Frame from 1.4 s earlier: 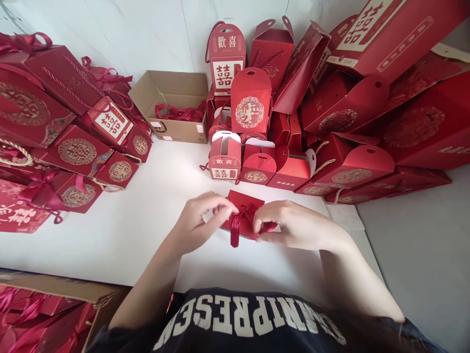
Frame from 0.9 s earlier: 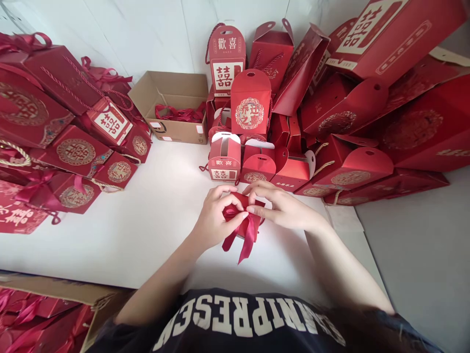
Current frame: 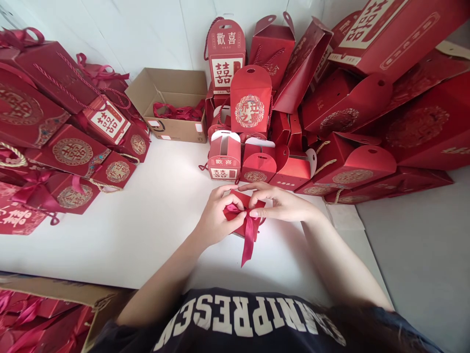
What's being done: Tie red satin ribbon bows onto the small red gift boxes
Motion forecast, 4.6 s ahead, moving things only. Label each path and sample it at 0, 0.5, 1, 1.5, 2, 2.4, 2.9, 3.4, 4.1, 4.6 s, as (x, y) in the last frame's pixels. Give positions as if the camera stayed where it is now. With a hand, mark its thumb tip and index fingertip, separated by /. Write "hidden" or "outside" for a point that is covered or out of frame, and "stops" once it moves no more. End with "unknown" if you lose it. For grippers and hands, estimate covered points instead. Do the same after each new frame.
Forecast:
small red gift box: (243, 215) (242, 213) (239, 211) (237, 211) (238, 211) (238, 211) stops
red satin ribbon: (248, 214) (244, 211) (243, 209) (242, 209) (242, 210) (238, 207) (238, 206) (238, 207) (240, 209) (236, 207)
left hand: (242, 212)/(242, 213) (239, 209)/(240, 210) (237, 207)/(238, 209) (236, 206)/(236, 207) (235, 208)/(237, 209) (224, 207)/(233, 196) (229, 203)/(230, 202) (226, 207)/(229, 202) (235, 206)/(229, 209) (231, 200)/(226, 214)
right hand: (252, 215)/(254, 216) (250, 193)/(248, 207) (249, 196)/(249, 209) (246, 202)/(250, 208) (249, 196)/(250, 208) (252, 189)/(255, 205) (249, 204)/(252, 210) (249, 203)/(254, 208) (247, 202)/(252, 210) (249, 201)/(250, 212)

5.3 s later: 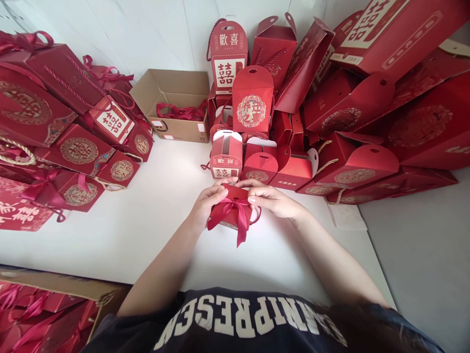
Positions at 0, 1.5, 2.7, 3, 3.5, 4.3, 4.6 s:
left hand: (228, 190)/(224, 205) (221, 205)/(231, 195) (224, 191)/(214, 205) (224, 189)/(213, 206) (225, 189)/(216, 200) (233, 200)/(214, 204) (234, 206)/(220, 205)
right hand: (249, 199)/(254, 210) (246, 193)/(251, 193) (246, 199)/(259, 214) (251, 200)/(258, 216) (279, 191)/(278, 190) (243, 229)/(239, 233) (248, 219)/(246, 219)

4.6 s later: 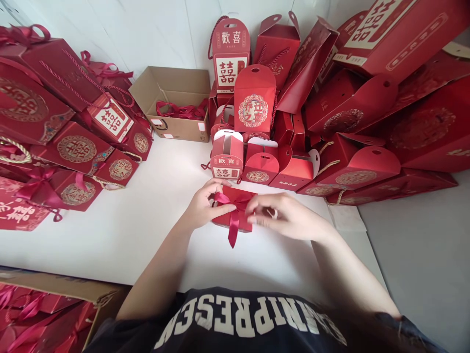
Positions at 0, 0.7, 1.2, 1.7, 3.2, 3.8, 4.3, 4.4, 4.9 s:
red satin ribbon: (235, 208) (237, 207) (237, 205) (241, 206) (240, 198) (240, 198) (246, 203) (246, 203) (240, 204)
left hand: (234, 206)/(221, 205) (231, 202)/(224, 186) (231, 219)/(234, 234) (226, 216)/(225, 233) (229, 190)/(217, 201) (227, 186)/(216, 198) (244, 202)/(219, 197) (243, 203)/(217, 198) (231, 197)/(218, 209)
right hand: (250, 220)/(247, 219) (249, 201)/(254, 209) (247, 203)/(250, 212) (249, 194)/(258, 208) (256, 193)/(260, 205) (256, 192)/(263, 202) (242, 173)/(255, 196) (239, 170)/(254, 193) (256, 182)/(260, 187)

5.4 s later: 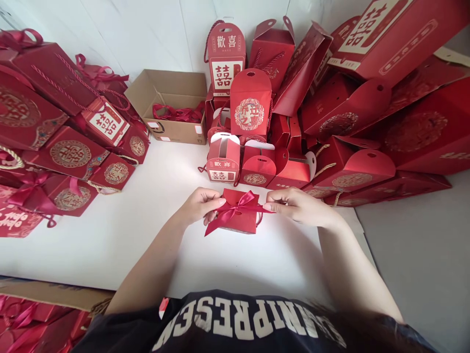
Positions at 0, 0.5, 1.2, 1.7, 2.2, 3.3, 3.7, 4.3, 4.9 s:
small red gift box: (239, 212) (236, 209) (227, 209) (228, 211) (228, 213) (229, 212) (233, 214) (233, 215) (239, 212)
red satin ribbon: (237, 208) (233, 206) (228, 207) (230, 207) (227, 207) (232, 207) (235, 209) (235, 208) (242, 207)
left hand: (226, 200)/(211, 212) (226, 196)/(214, 209) (228, 203)/(204, 204) (229, 208)/(204, 204) (225, 201)/(217, 198) (221, 225)/(220, 236) (222, 226)/(222, 236) (226, 207)/(222, 196) (240, 206)/(237, 204)
right hand: (264, 206)/(279, 213) (270, 198)/(269, 201) (239, 230)/(224, 230) (228, 285)/(217, 268) (244, 206)/(243, 205) (240, 202)/(243, 208) (242, 198)/(247, 205) (243, 197)/(247, 211) (241, 191)/(253, 203)

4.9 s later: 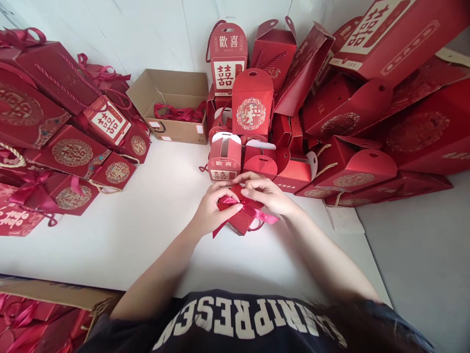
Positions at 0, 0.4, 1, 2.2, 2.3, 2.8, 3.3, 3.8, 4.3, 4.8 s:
small red gift box: (240, 211) (240, 212) (240, 212) (243, 212) (245, 210) (236, 208) (228, 206) stops
red satin ribbon: (243, 206) (243, 206) (243, 206) (241, 207) (242, 206) (235, 205) (227, 200) stops
left hand: (241, 205)/(238, 204) (240, 207)/(237, 207) (240, 207)/(237, 207) (227, 208)/(222, 208) (231, 217)/(228, 216) (223, 201)/(216, 210) (223, 197)/(203, 203) (224, 197)/(209, 210) (222, 196)/(207, 209) (217, 191)/(205, 206)
right hand: (243, 190)/(255, 202) (241, 196)/(251, 200) (245, 196)/(247, 202) (246, 186)/(252, 192) (247, 184)/(249, 187) (236, 226)/(231, 231) (254, 239)/(254, 238) (234, 205)/(231, 204) (236, 205)/(235, 206) (236, 203)/(235, 201)

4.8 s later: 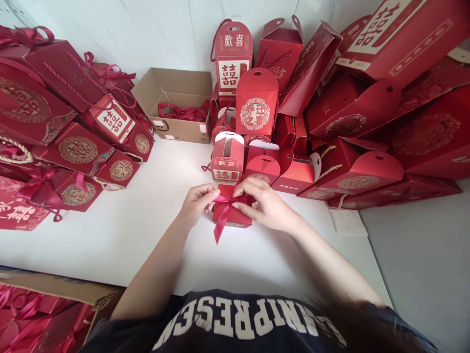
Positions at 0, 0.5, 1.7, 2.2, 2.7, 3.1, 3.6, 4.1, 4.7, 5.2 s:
small red gift box: (233, 207) (227, 208) (231, 207) (229, 206) (228, 210) (232, 216) (235, 215) (237, 215) (239, 215) (235, 218)
red satin ribbon: (229, 203) (227, 205) (231, 203) (230, 201) (230, 208) (232, 214) (235, 212) (239, 213) (239, 212) (234, 214)
left hand: (220, 190)/(208, 204) (216, 189)/(203, 205) (218, 188)/(207, 205) (225, 196)/(203, 203) (229, 207)/(204, 203) (231, 215)/(210, 207) (232, 211)/(222, 204) (237, 210)/(232, 211) (238, 211)/(231, 212) (222, 239)/(234, 187)
right hand: (238, 203)/(237, 201) (248, 195)/(259, 201) (274, 203)/(271, 208) (219, 226)/(213, 225) (248, 235)/(244, 231) (240, 190)/(238, 202) (242, 201)/(256, 209) (243, 199)/(252, 207) (242, 194)/(252, 203) (256, 182)/(248, 184)

